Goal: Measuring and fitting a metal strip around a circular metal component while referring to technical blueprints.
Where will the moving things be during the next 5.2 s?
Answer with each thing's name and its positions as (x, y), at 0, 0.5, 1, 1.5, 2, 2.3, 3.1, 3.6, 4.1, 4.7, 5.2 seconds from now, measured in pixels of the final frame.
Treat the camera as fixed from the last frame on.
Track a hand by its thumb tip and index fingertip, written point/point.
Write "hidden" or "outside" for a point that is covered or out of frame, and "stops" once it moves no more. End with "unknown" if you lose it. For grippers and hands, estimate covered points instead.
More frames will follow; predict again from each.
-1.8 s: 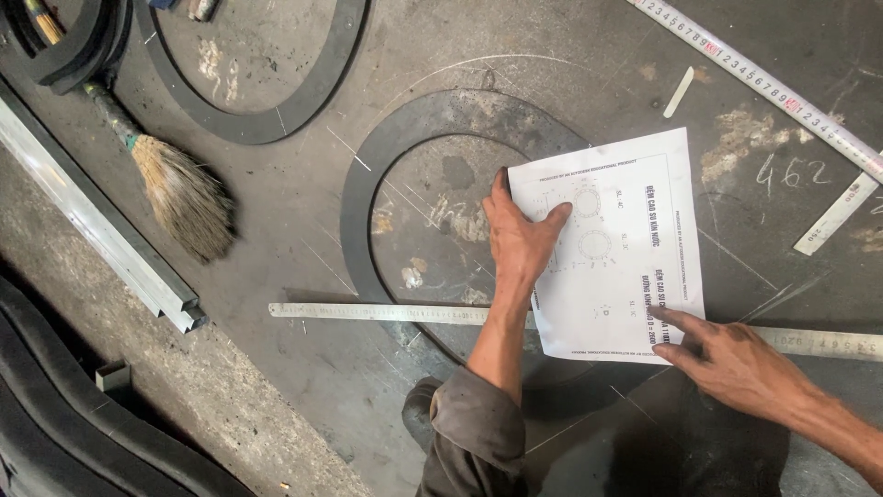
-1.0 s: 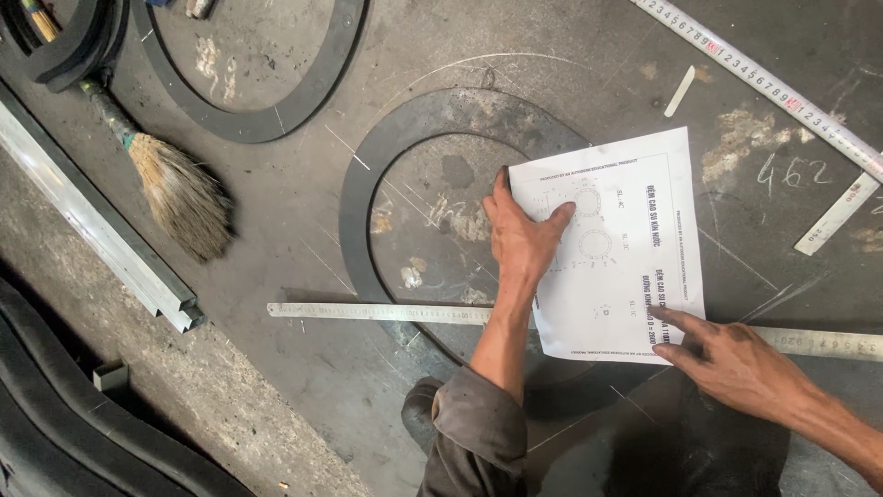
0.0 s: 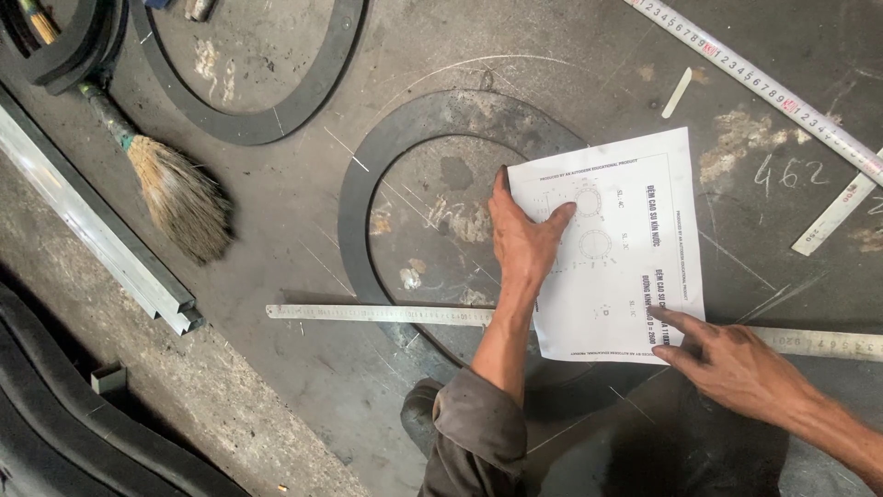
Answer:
white paper blueprint sheet: (610, 250) (612, 247) (613, 245) (614, 246) (630, 250) (642, 250) (625, 251) stops
right hand: (662, 356)/(662, 315) (666, 354)/(667, 310) (670, 351)/(672, 304) (670, 365)/(670, 328) (694, 360)/(699, 332) (706, 356)/(710, 331) (693, 359)/(694, 330) (694, 356)/(694, 327) (692, 356)/(694, 325) (690, 358)/(692, 326) (685, 357)/(689, 328)

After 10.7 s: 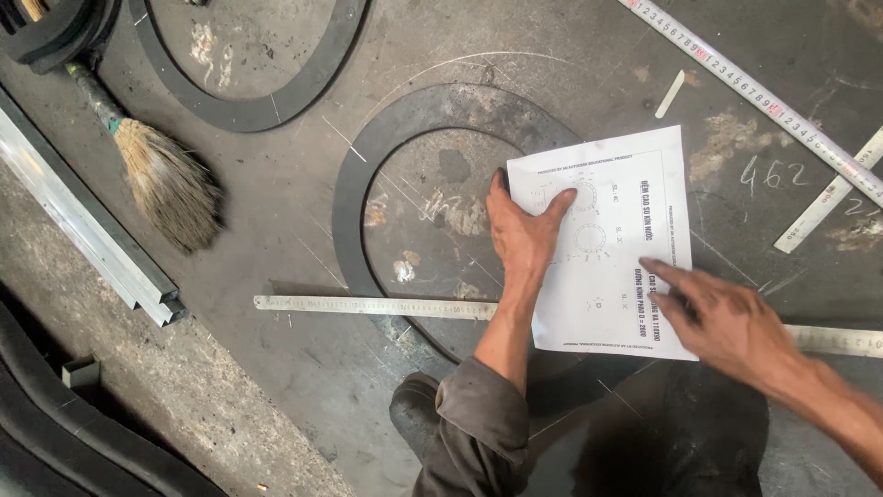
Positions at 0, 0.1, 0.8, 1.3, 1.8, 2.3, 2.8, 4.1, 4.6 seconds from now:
right hand: (655, 303)/(642, 261) (654, 262)/(631, 225) (635, 193)/(594, 180) (633, 196)/(599, 183) (634, 199)/(600, 187) (637, 200)/(602, 188) (631, 206)/(609, 199) (642, 219)/(614, 201) (638, 225)/(606, 202)

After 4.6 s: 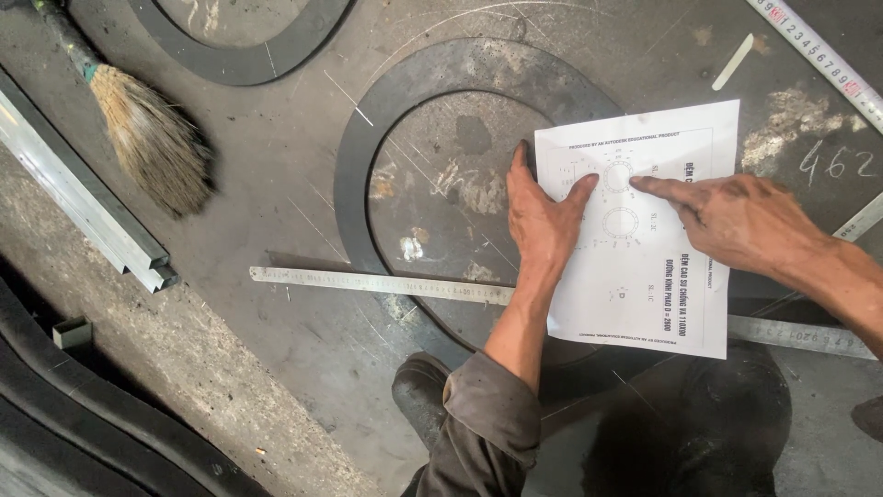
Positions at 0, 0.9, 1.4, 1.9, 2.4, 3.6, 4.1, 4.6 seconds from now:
white paper blueprint sheet: (637, 231) (638, 231) (636, 232) (639, 228) (633, 225) (659, 210) stops
right hand: (682, 216)/(646, 188) (673, 218)/(643, 189) (673, 214)/(640, 184) (733, 244)/(760, 224) (730, 233)/(755, 226) (762, 218)/(782, 208) stops

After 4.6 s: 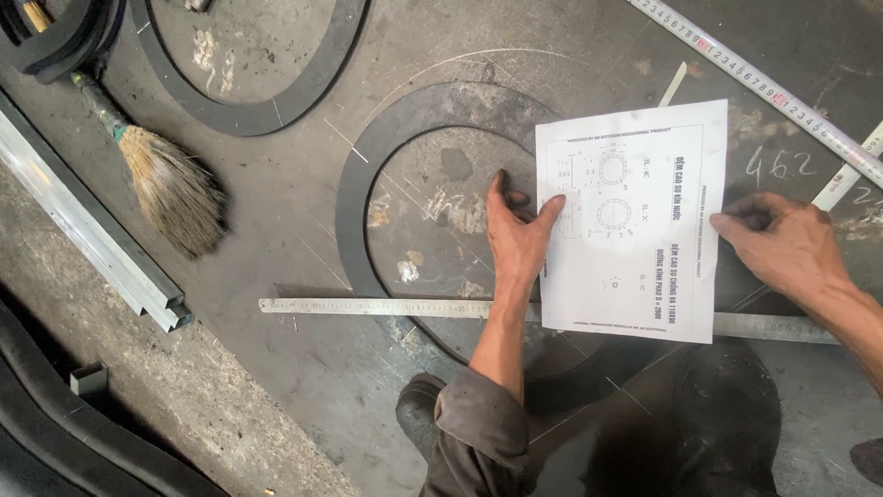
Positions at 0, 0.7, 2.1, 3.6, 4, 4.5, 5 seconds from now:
white paper blueprint sheet: (629, 225) (628, 227) (627, 231) (717, 207) (663, 253) (633, 279) (632, 282)
left hand: (560, 201)/(498, 174) (559, 205)/(499, 178) (559, 208)/(499, 180) (643, 239)/(640, 203) (597, 254)/(592, 223) (629, 269)/(616, 229) (642, 272)/(616, 226)
right hand: (724, 226)/(744, 218) (720, 228)/(738, 220) (718, 229)/(736, 221) (818, 218)/(826, 209) (751, 257)/(755, 251) (718, 287)/(728, 281) (717, 289)/(727, 285)

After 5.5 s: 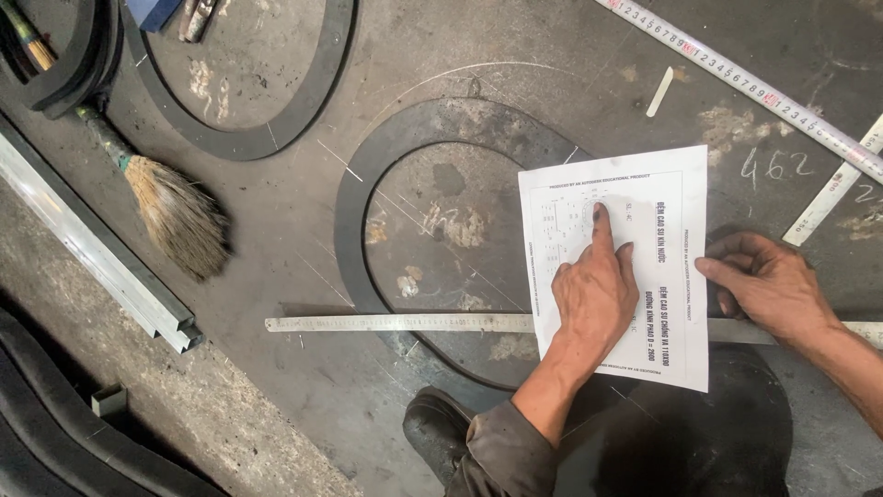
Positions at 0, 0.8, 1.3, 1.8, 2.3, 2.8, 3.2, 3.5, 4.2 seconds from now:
left hand: (624, 253)/(593, 212) (632, 253)/(598, 212) (645, 260)/(605, 216) (653, 272)/(609, 224) (663, 280)/(614, 233) (661, 281)/(606, 234) (649, 280)/(593, 236) stops

